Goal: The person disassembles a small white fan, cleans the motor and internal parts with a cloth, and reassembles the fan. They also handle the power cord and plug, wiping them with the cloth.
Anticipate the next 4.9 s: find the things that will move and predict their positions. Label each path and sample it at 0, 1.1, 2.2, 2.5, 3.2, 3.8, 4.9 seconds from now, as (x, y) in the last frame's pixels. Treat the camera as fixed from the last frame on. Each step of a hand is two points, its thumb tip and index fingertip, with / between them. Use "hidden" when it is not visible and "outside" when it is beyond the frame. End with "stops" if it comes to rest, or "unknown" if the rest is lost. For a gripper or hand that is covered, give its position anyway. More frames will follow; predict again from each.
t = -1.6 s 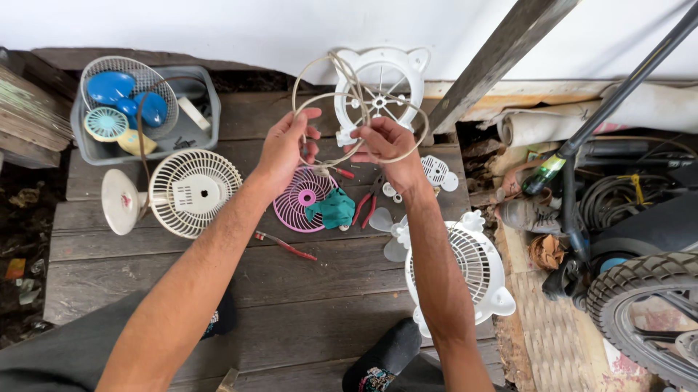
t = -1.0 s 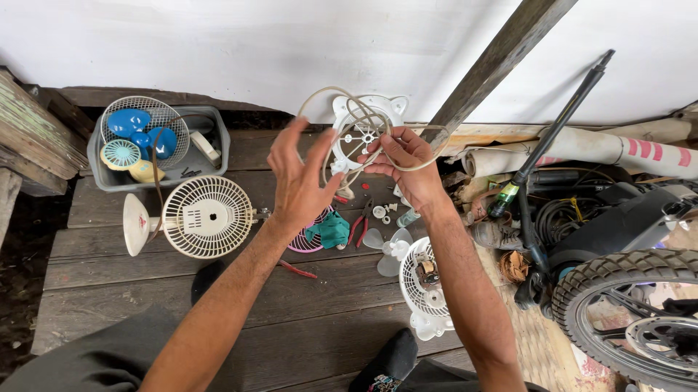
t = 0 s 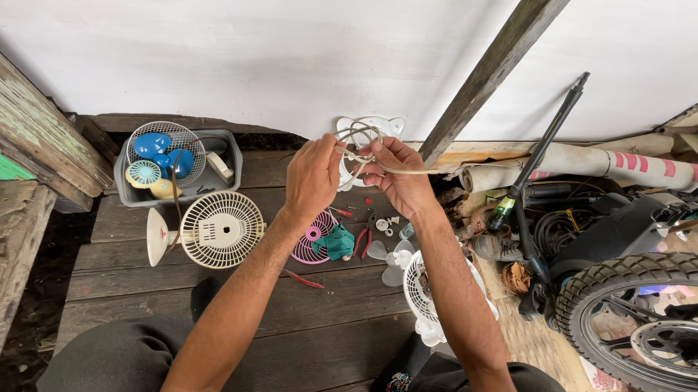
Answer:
off-white power cord with plug: (364, 147) (362, 152) (353, 146) (358, 166) (339, 141) (339, 149) (276, 164)
left hand: (343, 146)/(334, 149) (339, 158)/(347, 142) (319, 154)/(323, 168) (339, 204)/(343, 176) (267, 128)/(281, 143) (289, 158)/(297, 162) (256, 169)/(258, 174)
right hand: (378, 143)/(368, 144) (376, 149)/(365, 131) (367, 149)/(362, 133) (366, 148)/(358, 138) (369, 151)/(359, 147) (400, 139)/(380, 139) (300, 161)/(300, 156)

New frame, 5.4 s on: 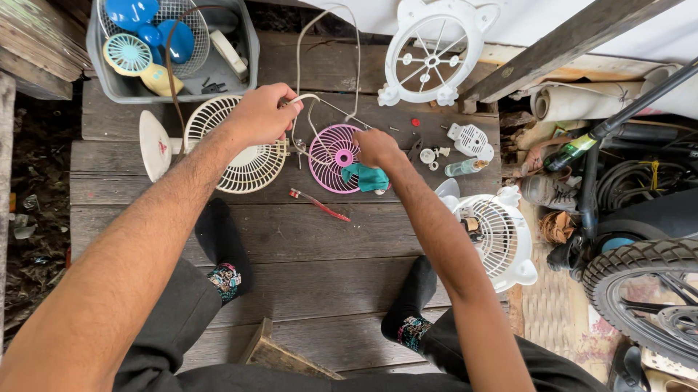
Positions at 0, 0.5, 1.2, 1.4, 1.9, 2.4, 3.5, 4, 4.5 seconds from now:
off-white power cord with plug: (325, 103) (330, 97) (306, 9) (326, 128) (294, 61) (290, 54) outside outside outside
teal cloth: (369, 177) (361, 168) (347, 58) (322, 70) outside hidden hidden hidden hidden
left hand: (300, 106)/(297, 111) (295, 112)/(304, 115) (324, 77)/(322, 59) (323, 86)/(305, 65) (252, 153)/(269, 126) outside outside outside/(220, 13) outside
right hand: (361, 158)/(354, 143) (376, 171)/(371, 161) (350, 68)/(347, 47) (335, 59)/(344, 27) outside outside unknown

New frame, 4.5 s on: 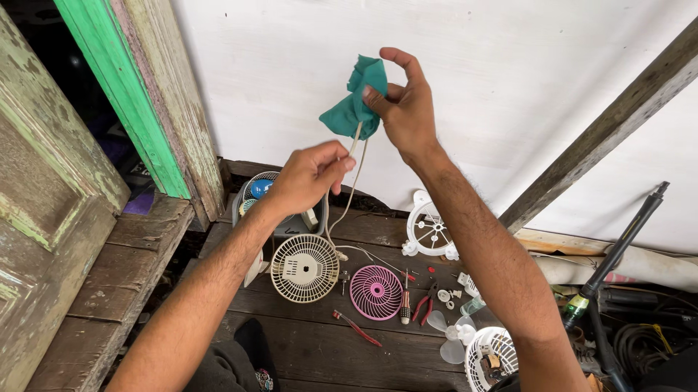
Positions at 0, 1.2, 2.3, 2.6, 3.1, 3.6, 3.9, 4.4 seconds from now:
off-white power cord with plug: (353, 147) (342, 162) (333, 191) (324, 191) (328, 199) (327, 193) (331, 186) (318, 186)
teal cloth: (358, 101) (335, 112) (331, 131) (326, 142) (326, 159) (342, 149) (339, 158) (345, 152)
left hand: (347, 164)/(344, 174) (339, 188)/(338, 193) (330, 233)/(318, 244) (329, 220)/(331, 222) (322, 220)/(321, 227) (313, 211)/(317, 215) (323, 193)/(325, 197) (309, 173)/(326, 185)
right hand: (369, 95)/(382, 55) (346, 106)/(352, 70) (340, 124)/(347, 96) (333, 135)/(341, 107) (337, 150)/(339, 127) (351, 146)/(359, 123) (343, 150)/(354, 128) (351, 143)/(362, 125)

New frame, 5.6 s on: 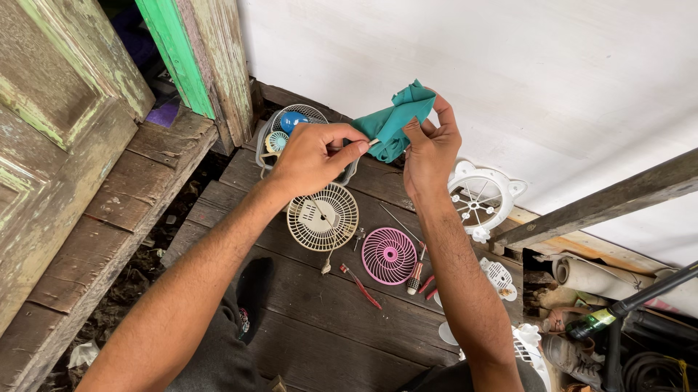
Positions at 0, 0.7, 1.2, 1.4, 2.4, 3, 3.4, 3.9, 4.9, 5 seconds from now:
off-white power cord with plug: (371, 144) (356, 181) (329, 198) (327, 185) (351, 202) (387, 217) (362, 218) (394, 217) (409, 227) (410, 228)
teal cloth: (395, 122) (372, 137) (327, 139) (314, 120) (265, 109) (272, 103) (310, 122) (306, 115) (321, 121) (323, 121)
left hand: (362, 149)/(363, 145) (335, 169)/(334, 135) (333, 139)/(336, 137) (315, 121)/(314, 114) (263, 92)/(260, 93) (270, 87)/(270, 88) (314, 113)/(315, 112) (305, 98)/(305, 97) (314, 102)/(312, 106) (316, 101)/(314, 105)
right hand: (406, 114)/(421, 94) (380, 125)/(407, 87) (332, 153)/(357, 98) (321, 153)/(347, 115) (329, 173)/(321, 173) (344, 148)/(342, 158) (326, 144)/(324, 148) (365, 159)/(361, 161) (391, 166)/(384, 171) (391, 167)/(385, 172)

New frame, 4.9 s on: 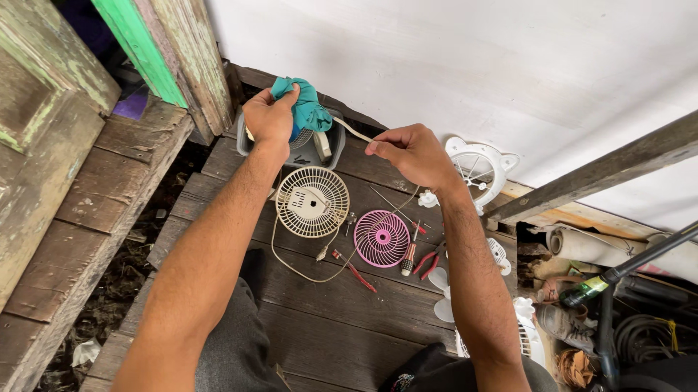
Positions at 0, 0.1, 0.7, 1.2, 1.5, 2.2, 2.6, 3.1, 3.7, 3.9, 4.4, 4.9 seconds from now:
off-white power cord with plug: (399, 208) (400, 209) (413, 228) (405, 238) (402, 250) (396, 262) (401, 255) (386, 249) (382, 253) stops
teal cloth: (303, 105) (306, 104) (300, 113) (374, 176) (387, 197) stops
left hand: (295, 85)/(293, 90) (297, 84)/(295, 89) (290, 95)/(286, 99) (371, 181)/(367, 169) (383, 205)/(378, 194) (411, 181)/(425, 190) (430, 178)/(439, 186) (449, 201)/(456, 212) (459, 198)/(462, 202) (461, 199)/(461, 203) (461, 204)/(462, 207) (464, 205)/(467, 206)
right hand: (378, 148)/(371, 153) (379, 148)/(373, 154) (441, 157)/(434, 165) (432, 183)/(423, 185) (425, 205)/(414, 207) (412, 227)/(402, 228) (429, 220)/(430, 206) (479, 201)/(486, 190) (480, 205)/(478, 200) (481, 204)/(481, 197) (479, 212)/(478, 202) (484, 208)/(479, 201)

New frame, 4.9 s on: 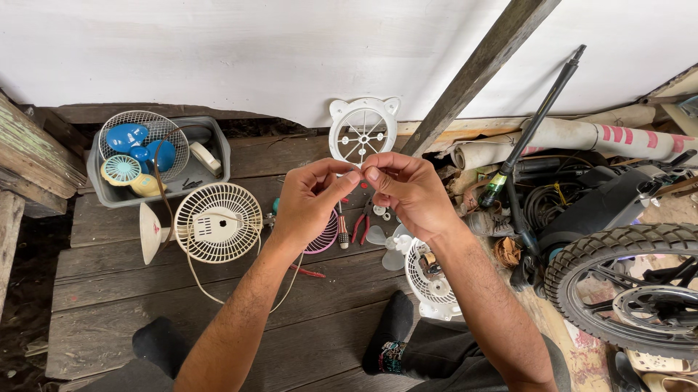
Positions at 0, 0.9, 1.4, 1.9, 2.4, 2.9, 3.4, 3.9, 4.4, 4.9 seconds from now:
off-white power cord with plug: (297, 270) (297, 271) (303, 275) (273, 284) (295, 271) stops
left hand: (354, 177)/(358, 176) (348, 175)/(353, 179) (355, 181)/(358, 181) (345, 175)/(346, 176) (363, 188)/(357, 184) (357, 190)/(355, 178) (354, 184)/(353, 178) (357, 187)/(357, 180) (355, 181)/(355, 179) (358, 187)/(360, 180)
right hand: (373, 171)/(366, 166) (363, 178)/(362, 166) (369, 183)/(369, 178) (364, 183)/(363, 165) (371, 185)/(368, 188) (372, 184)/(368, 183) (372, 184)/(364, 184) (370, 187)/(372, 177) (366, 183)/(368, 174) (368, 188)/(370, 180)

